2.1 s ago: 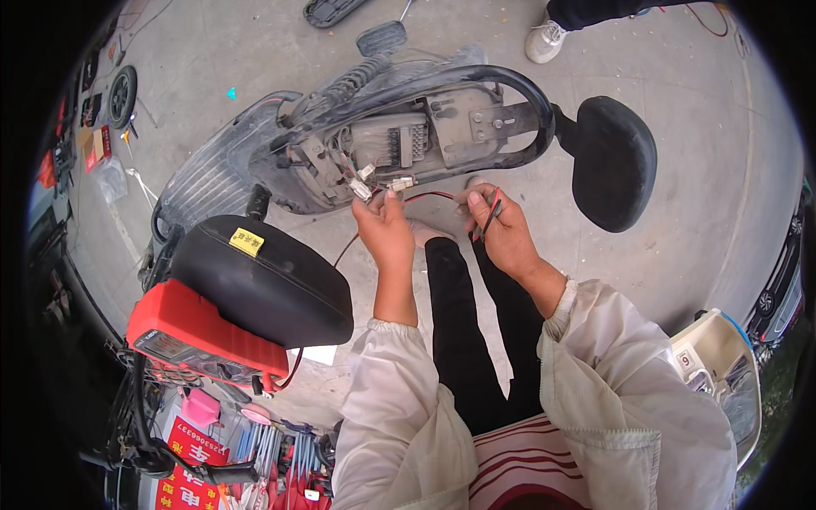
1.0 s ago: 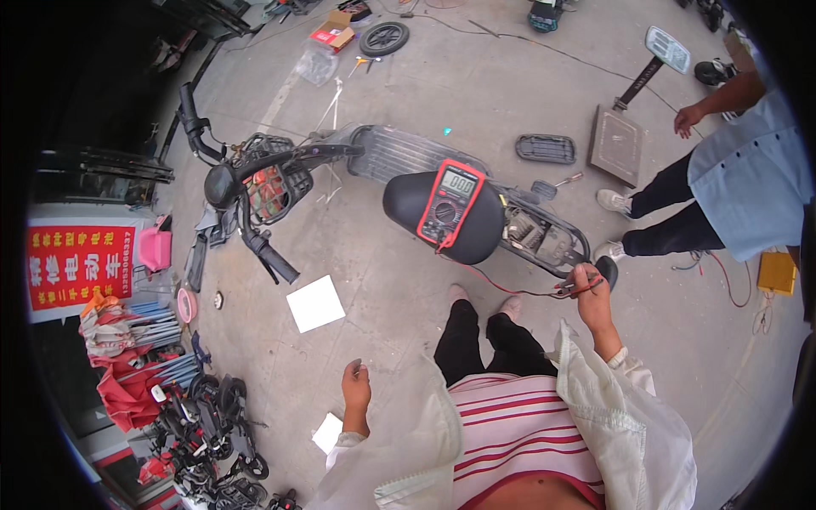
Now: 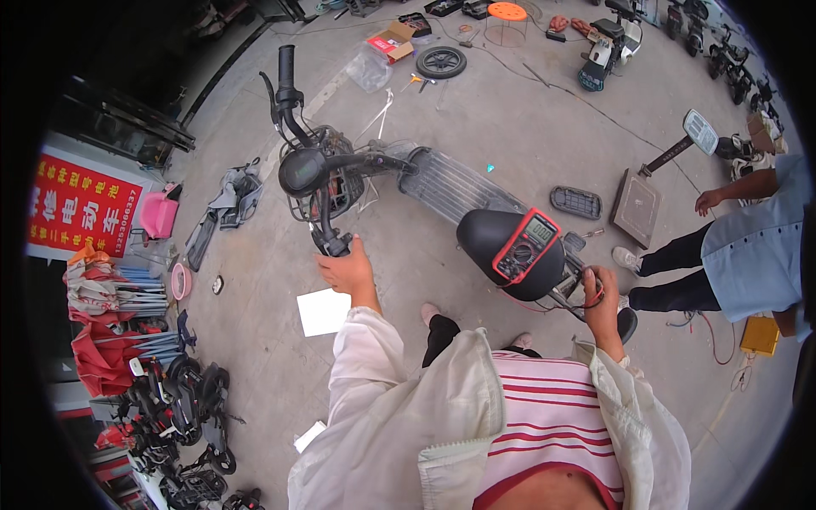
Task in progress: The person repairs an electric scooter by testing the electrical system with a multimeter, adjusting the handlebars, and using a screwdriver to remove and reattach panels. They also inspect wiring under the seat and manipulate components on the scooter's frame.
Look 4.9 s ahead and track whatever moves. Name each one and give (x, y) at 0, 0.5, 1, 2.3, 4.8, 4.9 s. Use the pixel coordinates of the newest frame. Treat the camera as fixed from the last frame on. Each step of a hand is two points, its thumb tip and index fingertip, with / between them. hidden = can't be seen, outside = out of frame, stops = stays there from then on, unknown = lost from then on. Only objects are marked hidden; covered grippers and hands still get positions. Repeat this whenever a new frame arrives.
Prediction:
red digital multimeter: (525, 246) (525, 246) (525, 246) (534, 244) (344, 305) (344, 305)
red and black test probes with leads: (594, 293) (528, 322) (482, 291) (520, 256) (356, 315) (356, 315)
left hand: (358, 238)/(316, 257) (287, 229)/(259, 211) (261, 194)/(245, 168) (265, 197)/(249, 181) (261, 204)/(250, 178) (262, 204)/(251, 177)
right hand: (588, 275)/(588, 272) (522, 306)/(529, 311) (470, 263)/(474, 271) (508, 249)/(544, 265) (433, 162)/(440, 139) (428, 147)/(432, 119)

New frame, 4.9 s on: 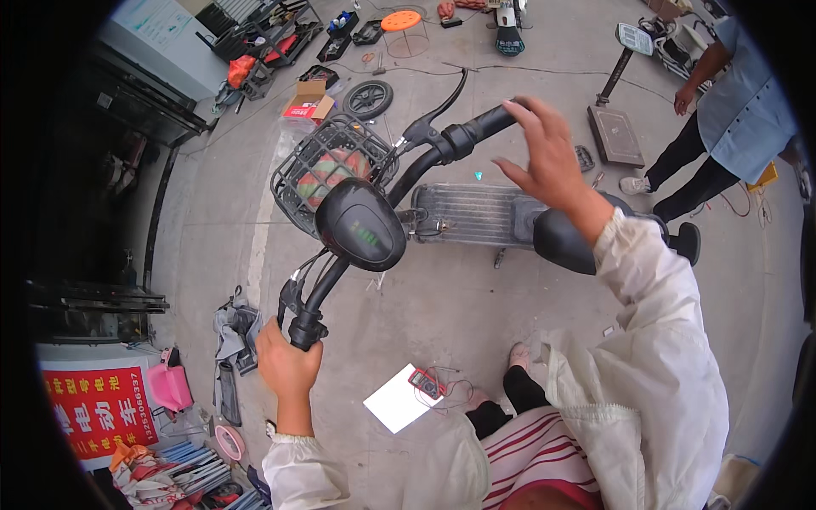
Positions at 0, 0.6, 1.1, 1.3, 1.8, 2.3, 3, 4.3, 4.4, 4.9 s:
black electric scooter with front basket: (427, 214) (412, 220) (399, 219) (399, 218) (396, 221) (403, 209) (397, 198) (381, 196) (381, 194) (384, 202)
left hand: (313, 340)/(277, 316) (324, 346)/(277, 313) (328, 342)/(296, 337) (333, 344)/(299, 340) (331, 345)/(281, 322) (330, 353)/(292, 338) (339, 362)/(290, 344) (345, 358)/(296, 349) stops
right hand: (506, 161)/(509, 123) (492, 157)/(490, 141) (485, 148)/(482, 131) (481, 141)/(478, 124) (485, 146)/(482, 128) (484, 145)/(482, 132) (456, 136)/(448, 128) (420, 121)/(386, 101) (418, 123)/(381, 102) (445, 132)/(432, 122)

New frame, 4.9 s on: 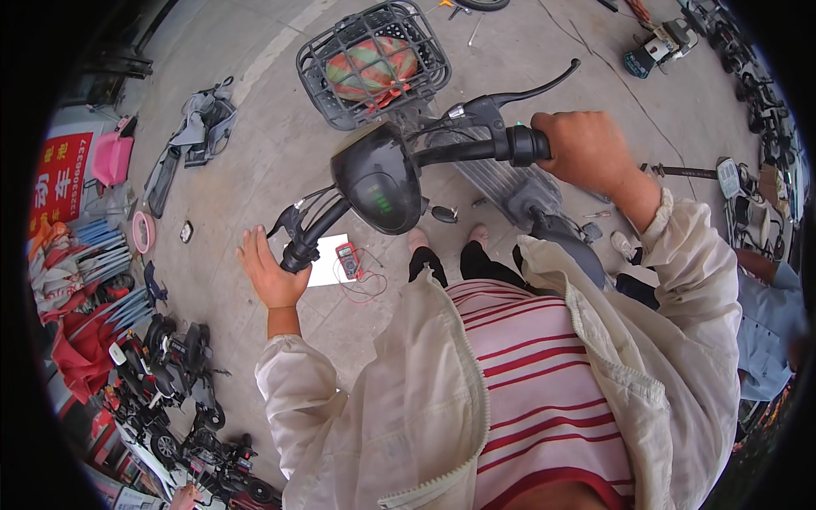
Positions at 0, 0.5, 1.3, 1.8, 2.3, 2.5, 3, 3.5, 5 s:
black electric scooter with front basket: (440, 159) (455, 159) (551, 162) (523, 130) (438, 153) (424, 162) (433, 160) (435, 158) (442, 159)
left hand: (303, 255)/(262, 227) (297, 258)/(259, 230) (269, 259)/(244, 230) (282, 265)/(254, 231) (294, 262)/(260, 233) stops
right hand: (548, 156)/(547, 135) (542, 152)/(542, 137) (501, 128)/(514, 124) (516, 155)/(518, 150) (534, 149)/(536, 142) (535, 141)/(538, 137) (544, 139)/(546, 135) (545, 141)/(550, 137) (503, 205)/(499, 190)

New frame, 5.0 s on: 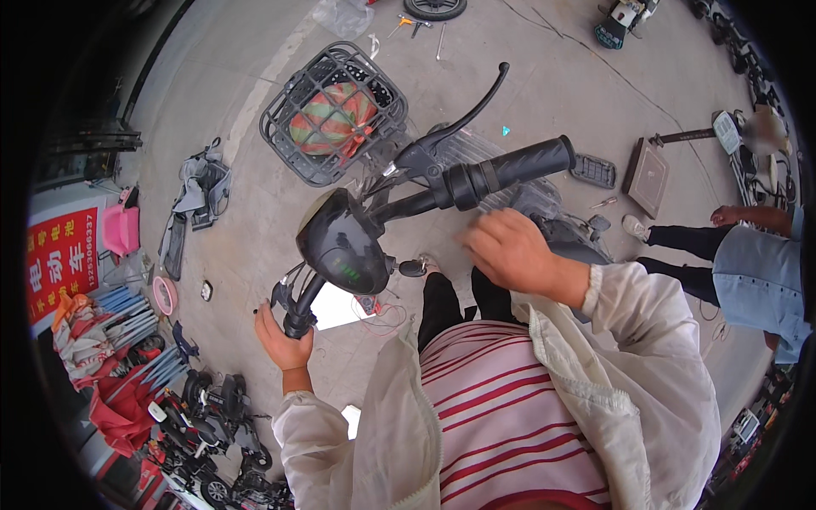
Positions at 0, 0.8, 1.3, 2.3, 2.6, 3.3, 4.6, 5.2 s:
black electric scooter with front basket: (421, 198) (455, 172) (448, 180) (441, 153) stops
left hand: (304, 321)/(266, 300) (307, 332)/(272, 307) (366, 344)/(317, 333) (350, 199)/(350, 208) (329, 183)/(333, 201) (304, 159)/(308, 169) (255, 214)/(278, 213) (370, 263)/(308, 208)
right hand: (479, 241)/(471, 228) (401, 176)/(404, 147) (391, 193)/(387, 185) (424, 204)/(416, 203) (376, 186)/(371, 173) (377, 160)/(374, 159) (357, 217)/(352, 217) (353, 207)/(346, 204)

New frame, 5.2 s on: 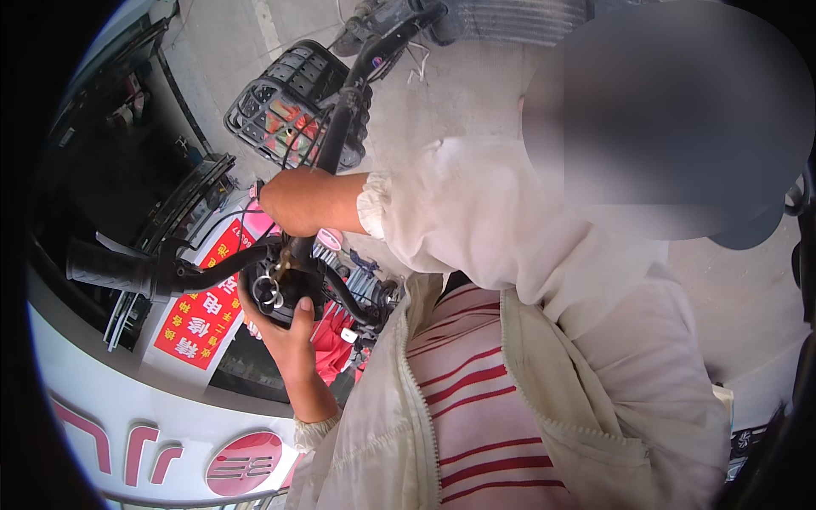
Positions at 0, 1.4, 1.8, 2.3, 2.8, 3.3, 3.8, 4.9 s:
black electric scooter with front basket: (433, 25) (386, 40) (356, 57) (337, 84) (312, 113) (285, 145) (248, 186) (196, 317)
left hand: (306, 297)/(247, 274) (242, 272)/(264, 235) (249, 265)/(263, 228) (253, 261)/(264, 224) (252, 259)/(266, 221) (254, 258)/(264, 222) (253, 256)/(266, 220) (404, 304)/(398, 289)
right hand: (295, 222)/(293, 217) (304, 328)/(300, 287) (311, 318)/(306, 266) (300, 324)/(305, 278) (304, 322)/(306, 263) (308, 311)/(313, 241) (302, 309)/(312, 246) (200, 333)/(176, 308)

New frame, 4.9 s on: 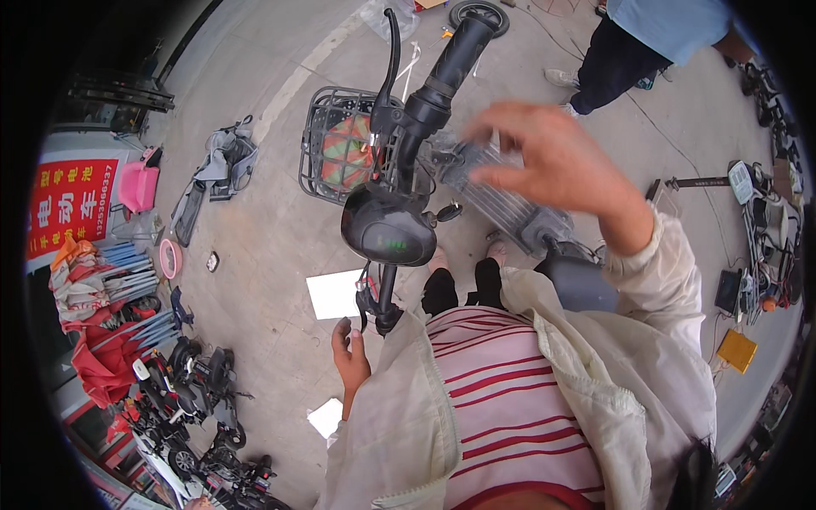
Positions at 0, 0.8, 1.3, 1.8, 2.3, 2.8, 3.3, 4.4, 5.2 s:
black electric scooter with front basket: (446, 172) (424, 207) (419, 206) (446, 211) (444, 212) (445, 190) (495, 176) (491, 171) (415, 226)
left hand: (357, 330)/(344, 318) (395, 325)/(351, 314) (389, 327)/(345, 313) (356, 321)/(327, 307) (354, 321)/(334, 316) (354, 320)/(315, 299) (349, 324)/(327, 317) (351, 321)/(327, 315) (361, 316)/(328, 309)
right hand: (478, 187)/(469, 155) (484, 94)/(470, 86) (481, 97)/(471, 91) (525, 134)/(500, 105) (534, 149)/(531, 127) (532, 146)/(505, 110) (533, 147)/(530, 135) (526, 142)/(503, 115) (546, 149)/(525, 123)

